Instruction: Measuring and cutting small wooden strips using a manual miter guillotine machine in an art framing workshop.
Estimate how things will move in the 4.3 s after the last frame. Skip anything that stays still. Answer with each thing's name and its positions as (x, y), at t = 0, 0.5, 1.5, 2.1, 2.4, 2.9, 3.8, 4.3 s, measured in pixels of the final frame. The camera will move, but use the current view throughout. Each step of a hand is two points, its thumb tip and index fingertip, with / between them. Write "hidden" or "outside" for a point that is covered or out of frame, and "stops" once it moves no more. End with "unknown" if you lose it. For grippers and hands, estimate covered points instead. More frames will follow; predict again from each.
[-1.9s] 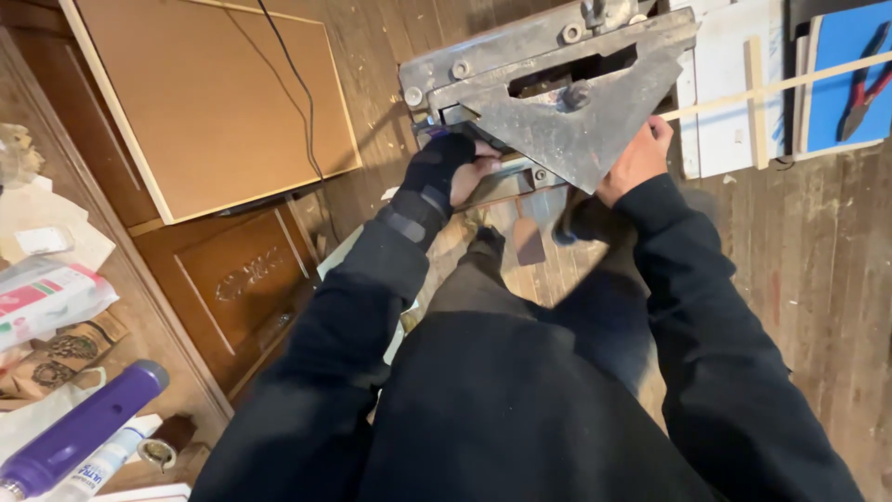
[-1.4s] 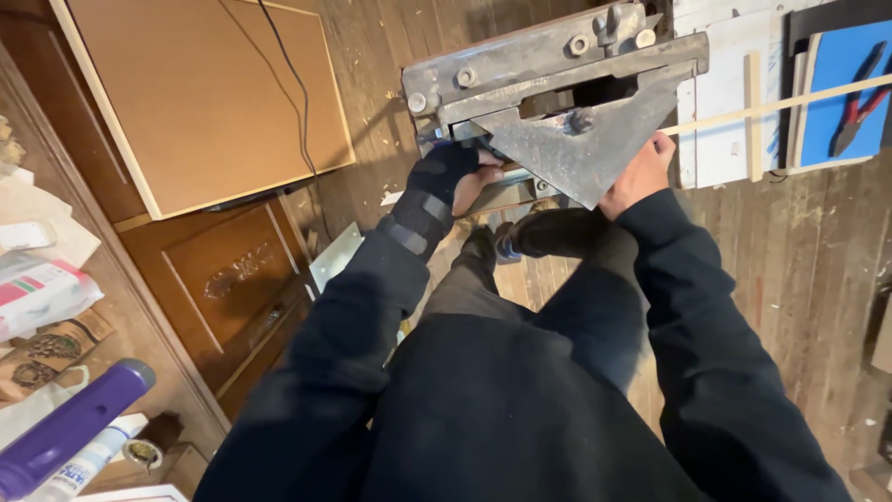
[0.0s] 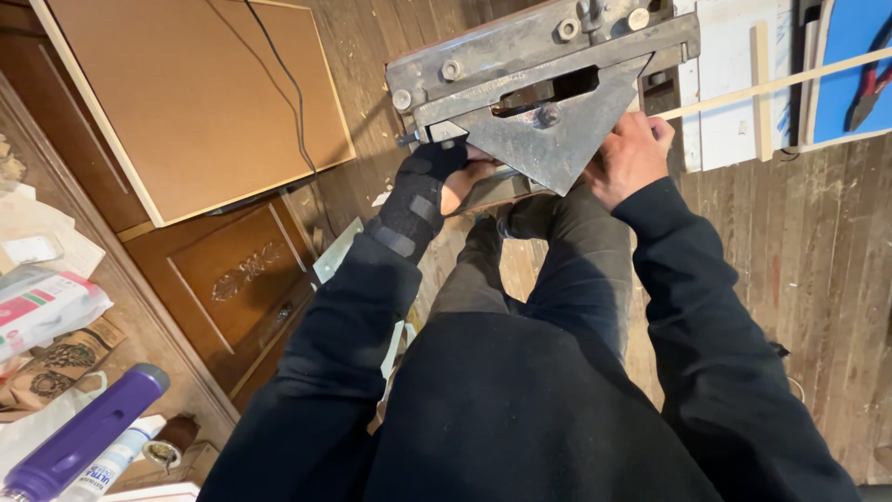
long wooden strip: (767, 86) (795, 83) (762, 93) stops
right hand: (584, 165)/(577, 140) (580, 169)/(577, 138) (589, 167)/(583, 131) (588, 172)/(589, 129) (592, 167)/(589, 123) (593, 167)/(591, 131) stops

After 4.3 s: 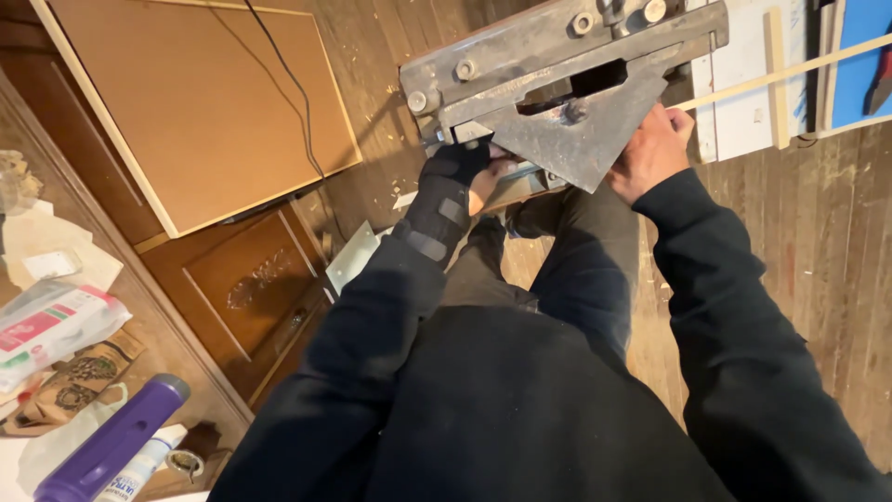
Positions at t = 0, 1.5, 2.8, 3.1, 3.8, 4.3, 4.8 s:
long wooden strip: (774, 77) (782, 81) (793, 54) (806, 51) (795, 53) (814, 40) (814, 40)
short wooden strip: hidden hidden hidden hidden (564, 258) (620, 271) (753, 264)
short wooden strip: hidden hidden hidden hidden (684, 235) (808, 343) outside
left hand: (512, 165)/(512, 157) (512, 163)/(506, 157) (494, 174)/(491, 147) (493, 179)/(492, 154) (586, 224)/(590, 224) (650, 243)/(653, 194) (789, 212)/(800, 170)
right hand: (599, 162)/(594, 123) (599, 168)/(599, 135) (604, 156)/(598, 122) (600, 153)/(595, 119) (607, 130)/(606, 117) (695, 211)/(673, 203) (737, 313)/(733, 301)

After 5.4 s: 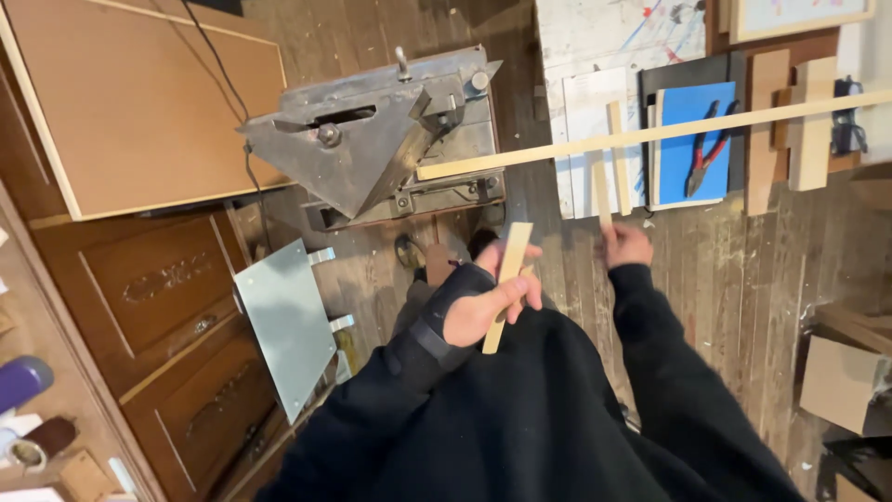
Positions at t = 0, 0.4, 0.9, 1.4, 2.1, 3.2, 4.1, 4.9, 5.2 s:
long wooden strip: (655, 134) (655, 134) (655, 134) (681, 137) (676, 128) (792, 103) (649, 130) (653, 127) (627, 141)
short wooden strip: (506, 287) (492, 258) (439, 323) (513, 214) (520, 167) (512, 172) (519, 167) (519, 163) (489, 212)
short wooden strip: (602, 192) (526, 168) stops
left hand: (519, 279)/(531, 247) (483, 290)/(502, 276) (415, 332)/(417, 316) (484, 204)/(479, 166) (499, 155)/(494, 144) (493, 153)/(479, 139) (500, 168)/(495, 143) (502, 165)/(497, 147) (458, 222)/(458, 193)
right hand: (603, 222)/(604, 231) (591, 263)/(595, 268) (520, 203)/(526, 164) (525, 152)/(528, 148) (525, 140)/(550, 163) (519, 145)/(511, 134) (515, 139)/(534, 142) (515, 140)/(541, 143) (530, 153)/(554, 150)

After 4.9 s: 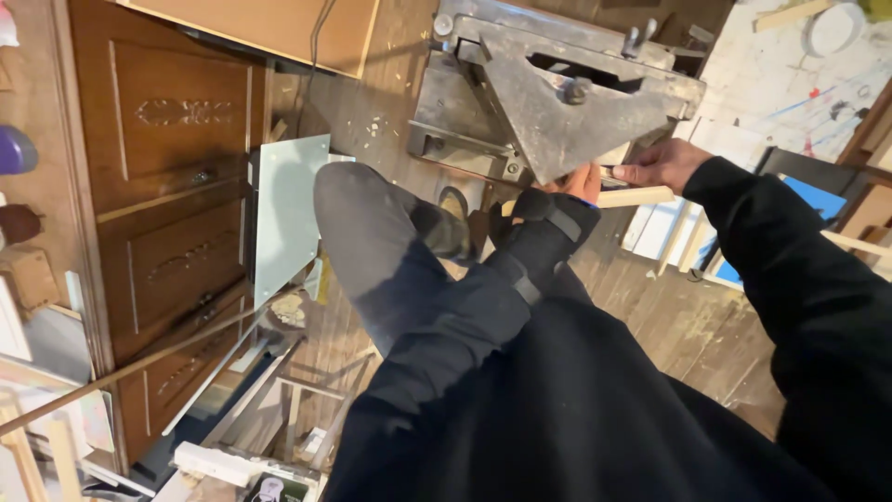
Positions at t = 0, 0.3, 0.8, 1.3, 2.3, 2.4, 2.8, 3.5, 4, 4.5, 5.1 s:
long wooden strip: (718, 206) (694, 212) (616, 293) (573, 244) (504, 246) (494, 248) (500, 249) (460, 251) (468, 254) (476, 254) (516, 264)
short wooden strip: (608, 198) (582, 250) (431, 268) (375, 245) (382, 217) (380, 212) (390, 215) (333, 225) (336, 227) (341, 229) (362, 238)
left hand: (591, 191)/(593, 171) (544, 243)/(561, 215) (398, 271)/(402, 263) (336, 248)/(338, 240) (317, 233)/(316, 232) (309, 235)/(302, 233) (258, 246)/(247, 220) (280, 238)/(276, 208) (281, 235)/(281, 219) (282, 234)/(284, 224) (353, 232)/(354, 226)
right hand: (619, 175)/(636, 187) (640, 204)/(657, 208) (473, 279)/(472, 265) (397, 254)/(397, 234) (427, 236)/(433, 227) (423, 235)/(430, 226) (427, 238)/(439, 230) (380, 235)/(386, 226) (381, 231)/(387, 225) (388, 237)/(398, 226) (391, 255)/(395, 240)

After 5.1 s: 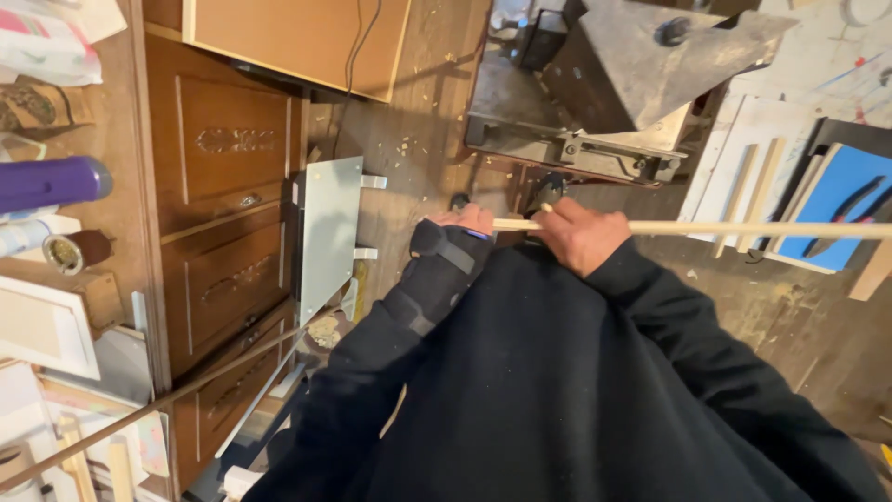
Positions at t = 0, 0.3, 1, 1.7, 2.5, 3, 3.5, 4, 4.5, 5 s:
long wooden strip: (676, 229) (634, 194) (665, 123) (594, 128) (582, 121) (581, 118) (651, 117) (676, 131) (683, 117) (671, 122)
short wooden strip: (499, 223) (450, 164) (485, 101) hidden hidden hidden hidden (501, 110) (505, 107) (474, 163)
left hand: (483, 220)/(483, 216) (445, 167)/(445, 174) (451, 99)/(451, 98) (351, 107)/(373, 117) (388, 92)/(388, 81) (379, 81)/(380, 67) (480, 68)/(485, 61) (480, 97)/(481, 94) (481, 102)/(478, 105) (477, 89)/(482, 77)
right hand: (538, 234)/(540, 219) (649, 206)/(650, 193) (692, 160)/(695, 142) (487, 130)/(495, 104) (480, 121)/(486, 100) (483, 120)/(489, 95) (490, 120)/(499, 93) (603, 174)/(616, 144) (631, 124)/(627, 106) (498, 142)/(494, 90)

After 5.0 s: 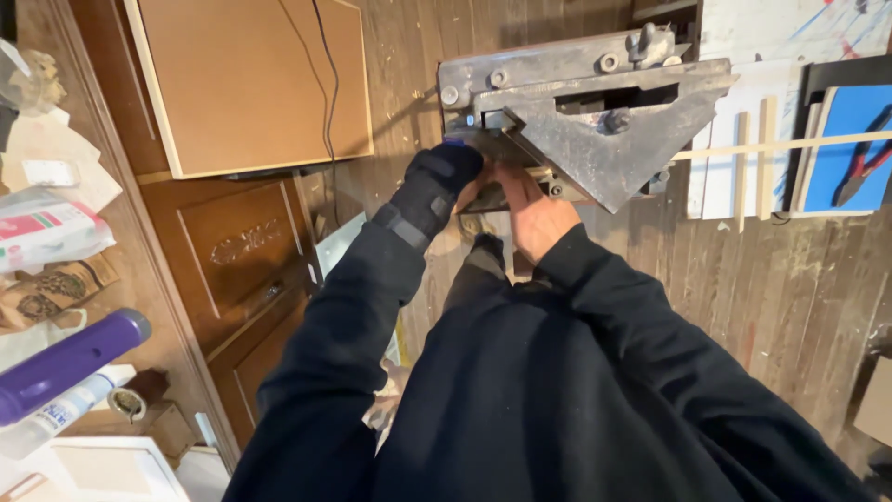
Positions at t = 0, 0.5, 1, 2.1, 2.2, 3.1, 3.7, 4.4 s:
long wooden strip: (686, 155) (684, 148) (692, 148) (694, 147) (696, 143) (712, 146) (691, 145) (689, 143)
short wooden strip: (501, 231) (487, 308) (493, 168) (515, 169) (514, 165) (502, 171) (504, 167) (505, 163)
left hand: (485, 165)/(486, 151) (497, 309)/(500, 302) (490, 151)/(467, 143) (491, 176)/(489, 165) (491, 172)/(490, 160) (478, 168)/(503, 161) stops
right hand: (519, 208)/(503, 164) (516, 204)/(503, 168) (517, 206)/(506, 169) (543, 237)/(525, 203) (569, 251)/(552, 215) (631, 165)/(625, 139) (598, 166)/(600, 143) (577, 170)/(582, 144)

